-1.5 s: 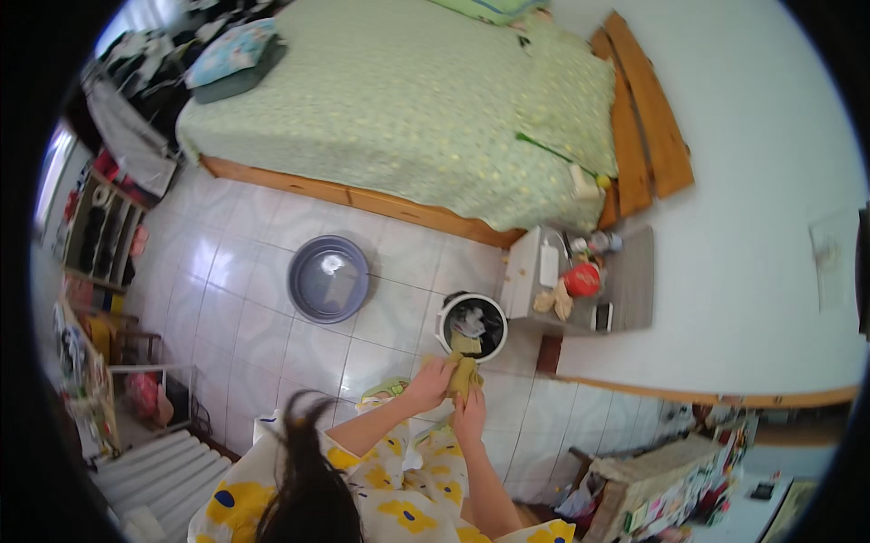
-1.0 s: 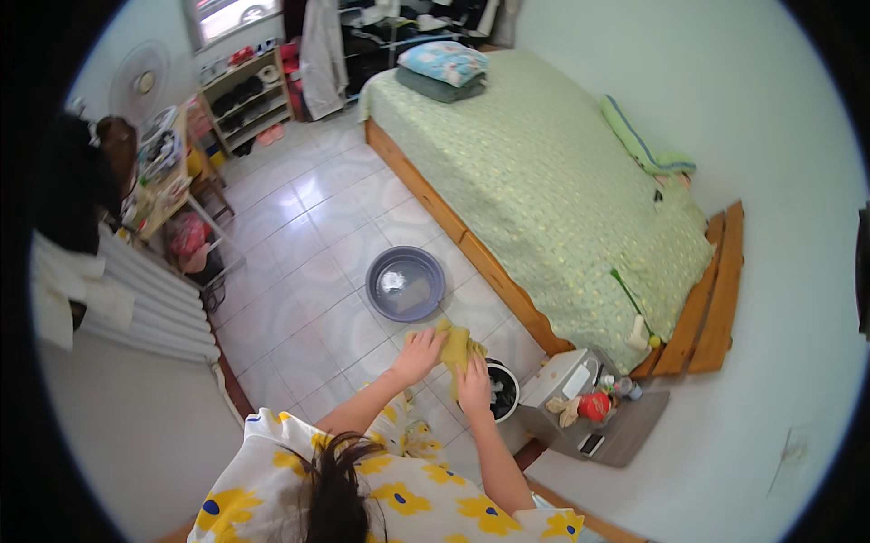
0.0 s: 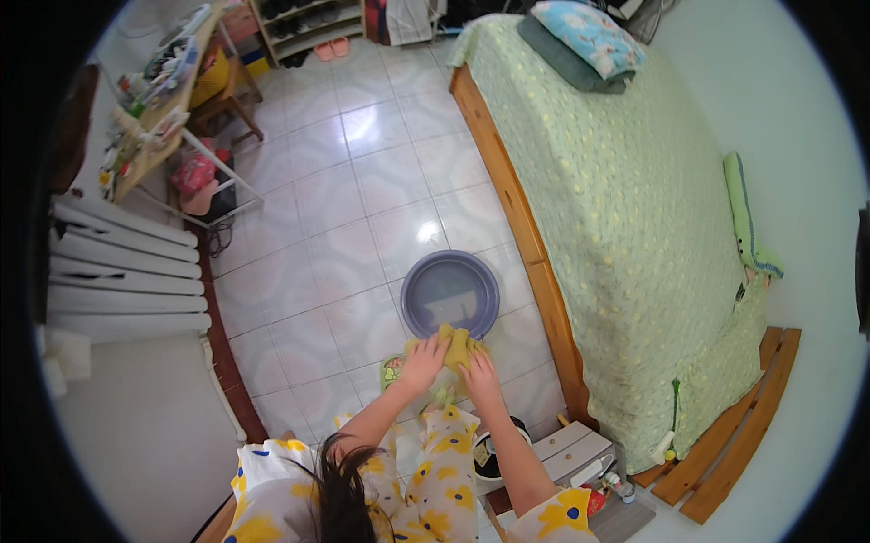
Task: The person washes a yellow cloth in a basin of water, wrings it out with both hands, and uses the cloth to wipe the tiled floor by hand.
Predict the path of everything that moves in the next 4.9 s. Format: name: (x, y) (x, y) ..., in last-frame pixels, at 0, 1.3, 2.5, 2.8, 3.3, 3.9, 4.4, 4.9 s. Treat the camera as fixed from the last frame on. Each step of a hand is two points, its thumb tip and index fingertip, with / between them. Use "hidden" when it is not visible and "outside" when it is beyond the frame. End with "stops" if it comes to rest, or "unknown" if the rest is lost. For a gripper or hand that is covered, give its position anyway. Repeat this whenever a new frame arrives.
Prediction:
yellow cloth: (455, 349) (443, 306) (439, 381) (460, 471) outside outside outside outside
purple plastic basin: (450, 297) (446, 301) (450, 384) (464, 478) outside outside outside outside
left hand: (438, 365)/(448, 338) (399, 307)/(387, 293) (381, 343)/(369, 329) (415, 415)/(407, 398) outside outside outside outside
right hand: (461, 368)/(470, 352) (496, 306)/(510, 298) (500, 420)/(512, 419) (506, 512)/(518, 514) outside outside outside outside

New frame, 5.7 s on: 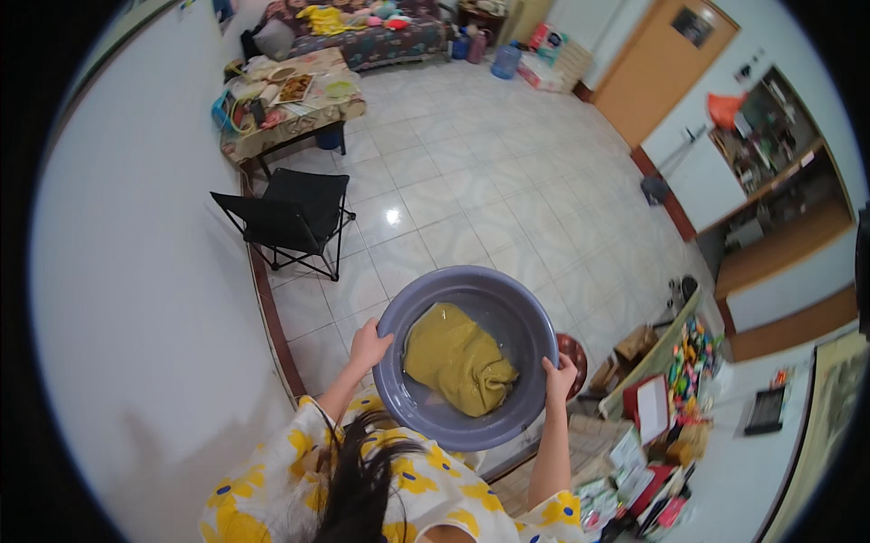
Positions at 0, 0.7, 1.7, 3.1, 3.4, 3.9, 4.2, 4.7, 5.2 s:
yellow cloth: (457, 358) (413, 298) (346, 340) (350, 336) (368, 347) (374, 350) (376, 349) (371, 342) (362, 339)
purple plastic basin: (464, 357) (420, 300) (347, 336) stops
left hand: (391, 340)/(379, 334) (371, 333)/(362, 340) (330, 373)/(323, 378) (335, 366)/(334, 359) (362, 375)/(363, 375) (368, 380)/(368, 382) (369, 381)/(369, 378) (366, 359)/(358, 354) (360, 360)/(351, 355)
right hand: (545, 360)/(550, 353) (464, 255)/(468, 251) (350, 294)/(354, 288) (370, 313)/(363, 314) (391, 322)/(386, 323) (400, 325)/(395, 327) (398, 319)/(391, 324) (379, 328)/(374, 322) (366, 324)/(366, 323)

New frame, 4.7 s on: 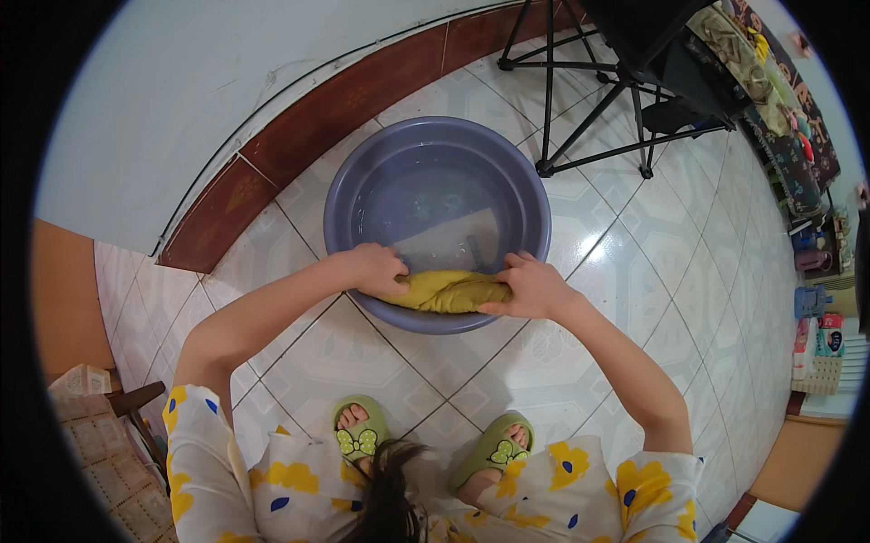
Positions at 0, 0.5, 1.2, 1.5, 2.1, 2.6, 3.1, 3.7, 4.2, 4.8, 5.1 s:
yellow cloth: (447, 291) (446, 264) (465, 204) (441, 211) (437, 216) (438, 214) (437, 220) (442, 208) (435, 218) (431, 244) (424, 253)
left hand: (402, 289)/(408, 266) (395, 276)/(399, 252) (438, 163)/(470, 183) (439, 181)/(460, 192) (436, 193)/(450, 196) unknown
right hand: (490, 301)/(498, 282) (486, 264)/(486, 262) (484, 207)/(472, 183) (454, 229)/(445, 190) (447, 226)/(445, 182) (446, 224)/(447, 185) (449, 247)/(430, 214) (454, 212)/(440, 220) (451, 243)/(452, 192) (440, 246)/(428, 201) (435, 257)/(439, 226)

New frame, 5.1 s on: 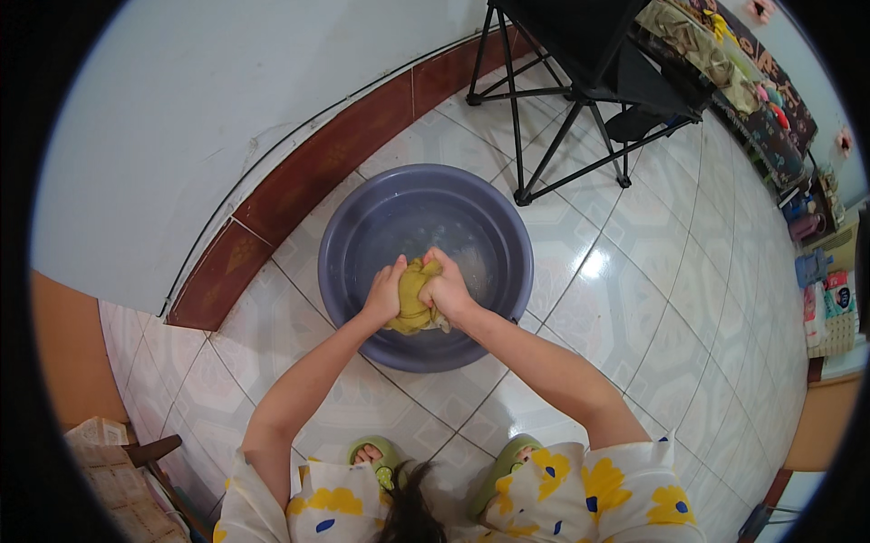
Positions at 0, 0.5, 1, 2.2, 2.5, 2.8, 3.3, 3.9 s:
yellow cloth: (415, 296) (414, 299) (414, 277) (264, 321) (254, 429) (281, 423) (290, 411) (238, 367)
left hand: (404, 270)/(406, 260) (399, 266)/(396, 276) (382, 277)/(366, 272) (215, 362)/(211, 339) (213, 454)/(214, 437) (256, 444)/(245, 425) (293, 421)/(268, 410) (239, 374)/(214, 361)
right hand: (424, 299)/(424, 269) (436, 307)/(421, 258) (477, 268)/(445, 240) (330, 284)/(319, 271) (261, 378)/(253, 369) (302, 393)/(280, 377) (303, 414)/(286, 392) (246, 373)/(233, 345)

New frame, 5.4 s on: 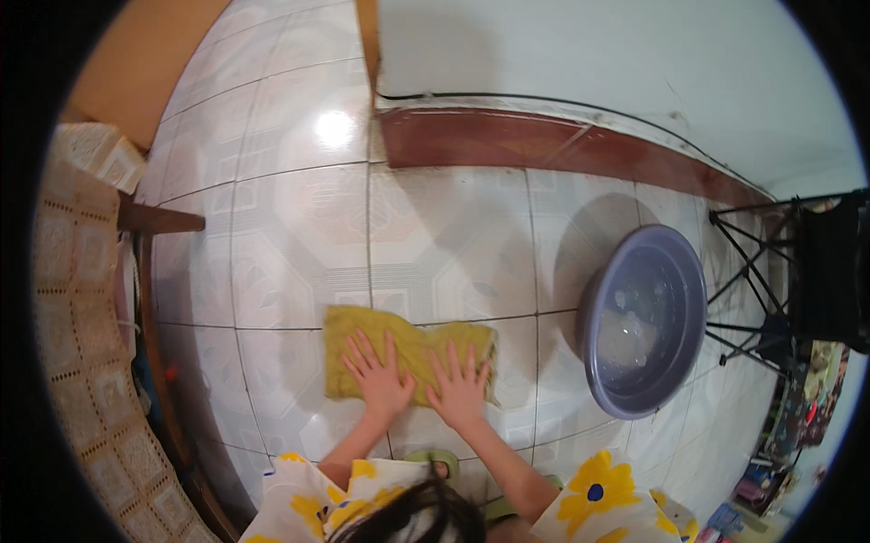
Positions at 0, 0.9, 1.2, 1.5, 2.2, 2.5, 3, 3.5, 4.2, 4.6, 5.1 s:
yellow cloth: (411, 358) (477, 315) (510, 410) (513, 387) (521, 380) (530, 409) (525, 406) (416, 413) (449, 368) (570, 417) (577, 398)
left hand: (404, 370)/(386, 330) (465, 331)/(470, 291) (498, 423)/(519, 391) (513, 388)/(533, 360) (516, 375)/(532, 347) (510, 414)/(525, 384) (511, 419)/(527, 384) (402, 431)/(398, 396) (445, 379)/(434, 343) (571, 434)/(592, 401) (571, 414)/(579, 380)
right hand: (426, 386)/(430, 350) (473, 344)/(492, 310) (493, 435)/(518, 418) (508, 401)/(532, 385) (514, 395)/(540, 375) (520, 435)/(548, 414) (514, 432)/(538, 406) (418, 441)/(426, 412) (460, 391)/(468, 359) (563, 439)/(585, 419) (572, 426)/(586, 399)

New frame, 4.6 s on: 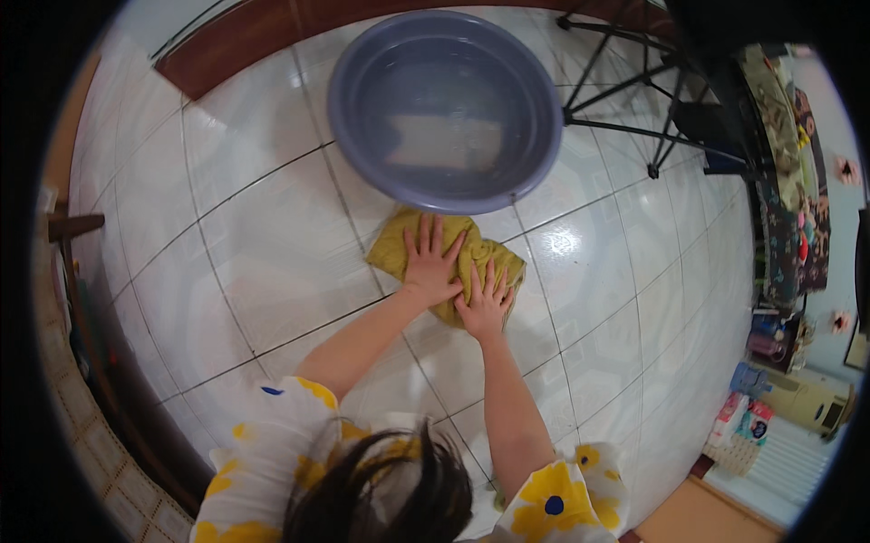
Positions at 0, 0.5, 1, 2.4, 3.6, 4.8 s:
yellow cloth: (449, 265) (448, 241) (472, 291) (310, 429) (405, 353) (472, 367)
left hand: (457, 284)/(462, 235) (455, 264)/(442, 218) (474, 314)/(472, 269) (325, 439)/(284, 429) (427, 369)/(412, 334) (489, 381)/(486, 349)
right hand: (457, 297)/(472, 264) (462, 278)/(463, 240) (490, 320)/(489, 289) (335, 440)/(313, 425) (427, 383)/(430, 355) (479, 400)/(500, 374)

